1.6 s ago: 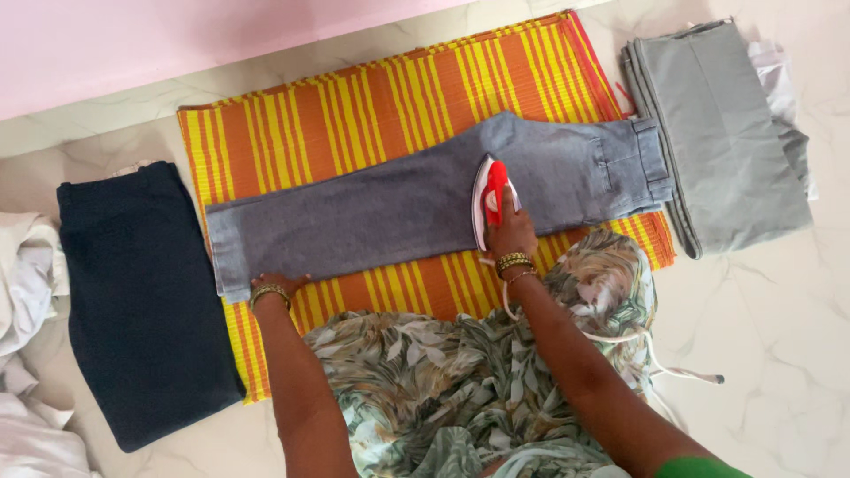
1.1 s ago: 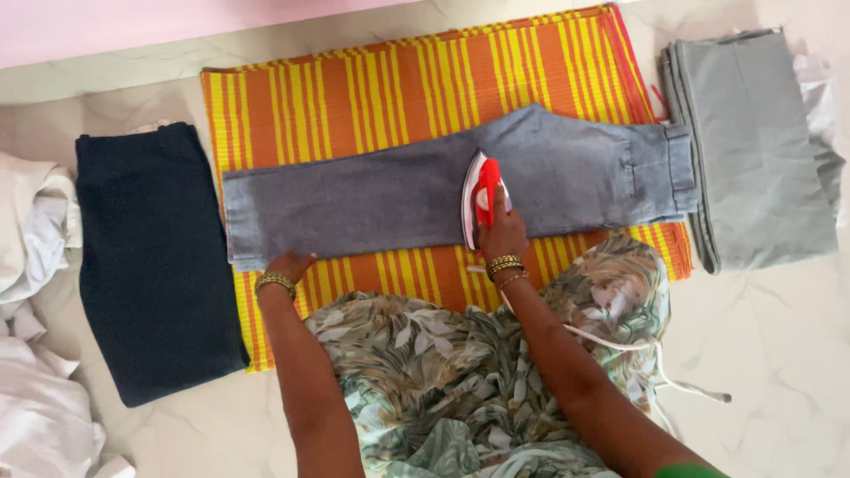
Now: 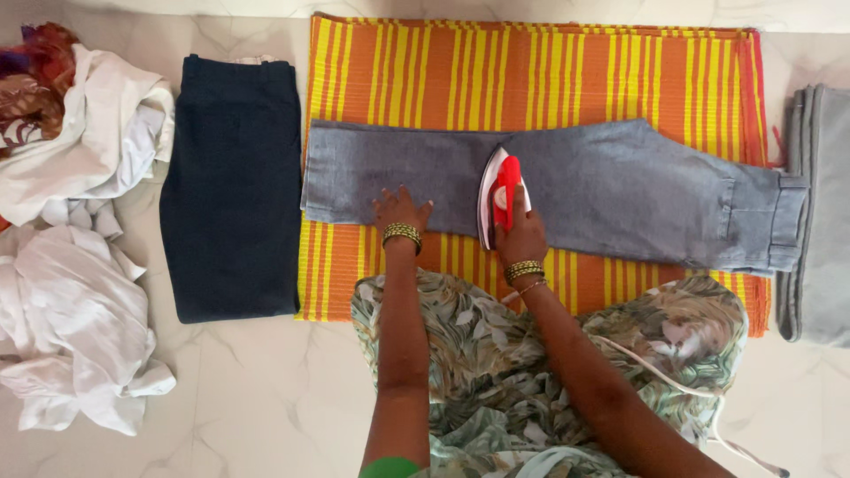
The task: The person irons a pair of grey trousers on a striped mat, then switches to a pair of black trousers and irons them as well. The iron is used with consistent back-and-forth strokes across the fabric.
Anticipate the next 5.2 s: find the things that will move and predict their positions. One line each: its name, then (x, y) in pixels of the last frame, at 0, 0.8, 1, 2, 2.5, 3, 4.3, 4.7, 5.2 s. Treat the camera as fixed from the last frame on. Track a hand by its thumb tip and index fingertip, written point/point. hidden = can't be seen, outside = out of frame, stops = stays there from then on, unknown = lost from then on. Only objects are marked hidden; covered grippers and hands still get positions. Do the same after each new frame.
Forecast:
red and white iron: (502, 195) (459, 171) (447, 181) (388, 173) (381, 182) (500, 275) outside (813, 396) (793, 397)
blue-grey trousers: (558, 190) (558, 190) (558, 190) (558, 190) (558, 190) (540, 187) (574, 191) (581, 209) (644, 192)
left hand: (431, 204)/(400, 184) (330, 188)/(316, 185) (329, 189)/(315, 188) (313, 189)/(295, 184) (330, 192)/(324, 202) (339, 183)/(339, 208) (351, 199)/(352, 202) (336, 213)/(338, 208) (691, 205)/(679, 158)
right hand: (499, 225)/(522, 184) (458, 196)/(472, 151) (445, 214)/(461, 165) (394, 210)/(394, 160) (402, 204)/(384, 164) (525, 300)/(524, 259) outside (819, 414)/outside (798, 448)/(828, 446)

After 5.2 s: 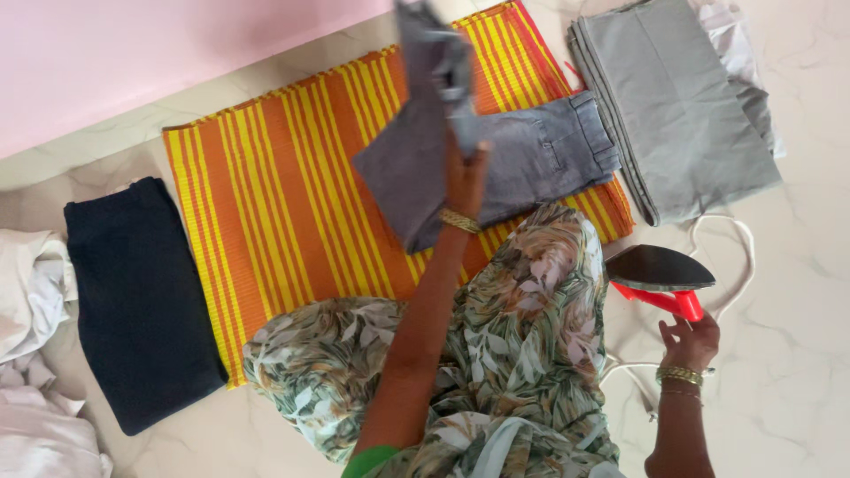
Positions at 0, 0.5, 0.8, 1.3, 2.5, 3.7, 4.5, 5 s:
blue-grey trousers: (458, 159) (506, 170) (495, 167) (476, 202) (699, 22) (653, 108) stops
black trousers: (143, 305) (143, 305) (143, 305) (143, 305) (143, 305) (143, 305) (3, 292) (224, 166)
left hand: (478, 155)/(455, 122) (428, 229)/(390, 216) (424, 215)/(407, 195) (434, 261)/(421, 215) (380, 335)/(376, 342) (185, 345)/(153, 357) outside outside
right hand: (677, 318)/(699, 306) (598, 335)/(605, 328) (517, 289)/(535, 273) (402, 205)/(405, 200) outside (517, 199)/(525, 177) (511, 213)/(514, 196) (366, 284)/(388, 201)

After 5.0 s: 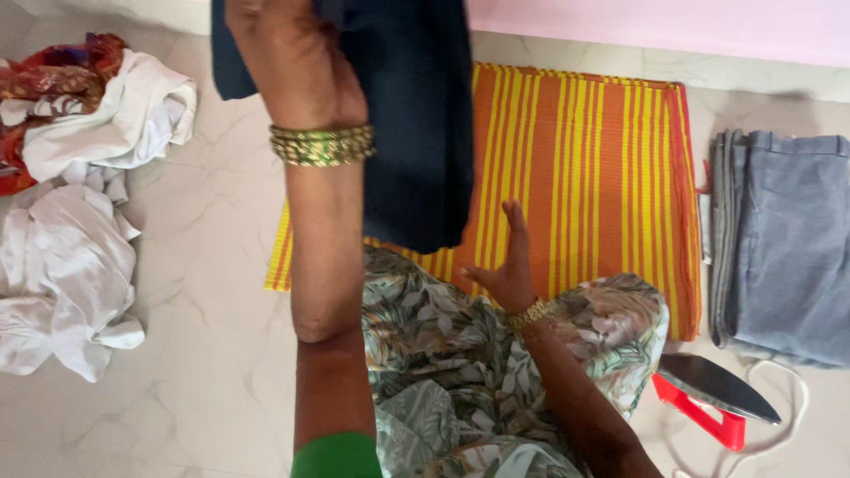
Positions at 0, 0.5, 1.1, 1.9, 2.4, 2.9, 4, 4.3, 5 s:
black trousers: (398, 119) (584, 77) (517, 206) (507, 202) (505, 196) (499, 198) (522, 199) (504, 197) (391, 145)
left hand: outside outside (362, 197)/(365, 195) (424, 206)/(423, 193) (428, 201)/(430, 189) (445, 204)/(440, 192) (606, 231)/(627, 199) (565, 212)/(554, 184) (165, 29)/(180, 31)
right hand: (461, 272)/(518, 211) (725, 103)/(752, 78) (556, 267)/(585, 251) (529, 198)/(543, 204) (469, 254)/(509, 217) (490, 270)/(496, 266) (614, 237)/(611, 235) (587, 223)/(574, 221) (589, 226)/(604, 223)

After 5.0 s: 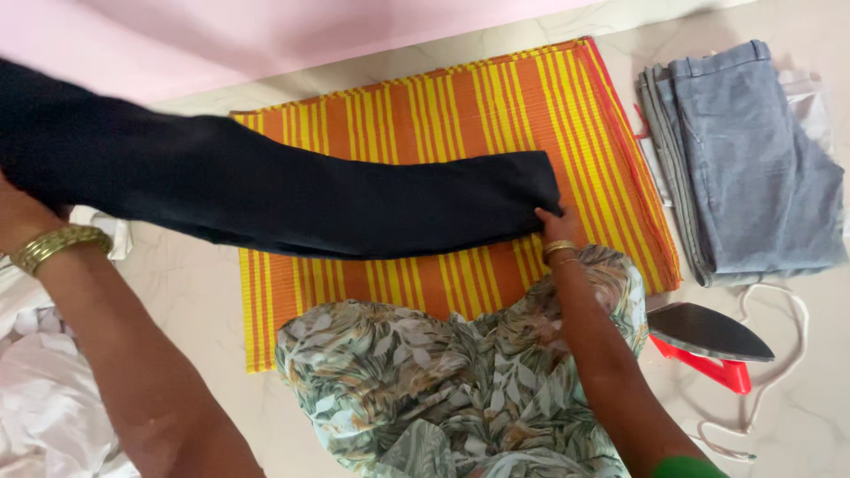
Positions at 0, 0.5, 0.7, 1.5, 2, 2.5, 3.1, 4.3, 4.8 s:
black trousers: (286, 197) (414, 247) (402, 182) (432, 202) (416, 214) (411, 207) stops
left hand: outside/(13, 147) (109, 264)/(117, 256) (94, 249)/(107, 230) (224, 275)/(226, 280) (228, 253)/(210, 253) (352, 240)/(317, 223) (362, 250)/(311, 219) (361, 252)/(311, 220) (333, 276)/(319, 246)
right hand: (533, 200)/(548, 191) (712, 141)/(744, 105) (721, 143)/(753, 112) (589, 272)/(606, 259) (525, 249)/(543, 236) (381, 237)/(383, 208) (590, 182)/(609, 178) (550, 264)/(562, 248) (632, 371)/(703, 386)

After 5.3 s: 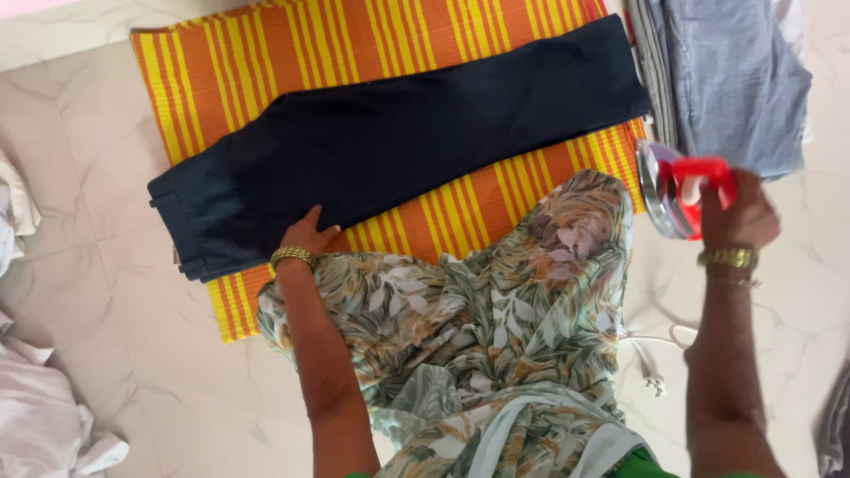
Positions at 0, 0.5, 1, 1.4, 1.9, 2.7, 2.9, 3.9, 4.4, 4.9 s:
red and white iron: (680, 190) (466, 131) (452, 127) (462, 116) (478, 109) (512, 100) (517, 99) (550, 99) (569, 96) (587, 98)
left hand: (338, 228)/(315, 204) (336, 215)/(322, 196) (347, 196)/(327, 163) (359, 212)/(310, 158) (362, 212)/(307, 156) stops
right hand: (707, 191)/(728, 185) (465, 106)/(479, 72) (458, 166)/(459, 101) (463, 147)/(468, 82) (481, 141)/(489, 76) (510, 131)/(526, 62) (516, 132)/(530, 63) (544, 131)/(567, 62) (560, 129)/(590, 57) (575, 129)/(611, 59)

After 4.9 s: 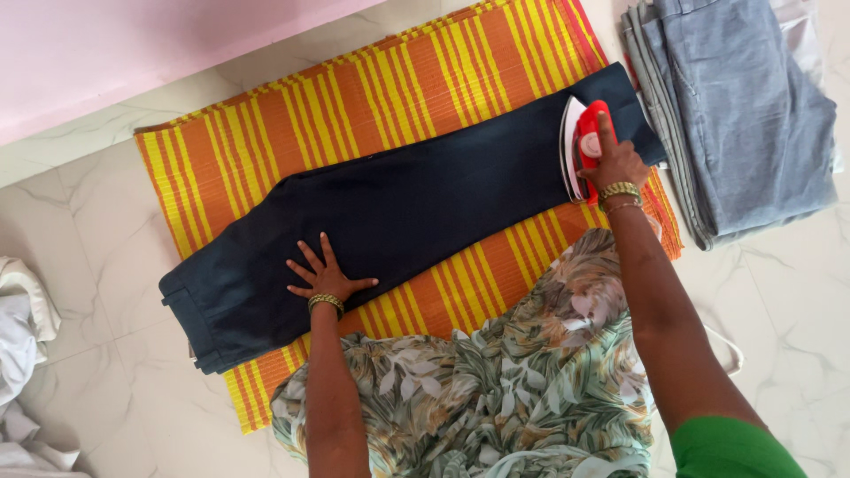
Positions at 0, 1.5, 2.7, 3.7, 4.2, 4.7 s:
red and white iron: (586, 149) (532, 152) (493, 166) (457, 192) (434, 203) (426, 213)
left hand: (378, 281)/(321, 234) (376, 280)/(319, 233) (373, 281)/(315, 234) (372, 291)/(349, 262) (375, 296)/(355, 270) (375, 299)/(353, 273)
right hand: (578, 178)/(604, 111) (550, 153)/(564, 114) (511, 171)/(521, 130) (474, 195)/(480, 153) (452, 208)/(454, 166) (448, 218)/(442, 177)

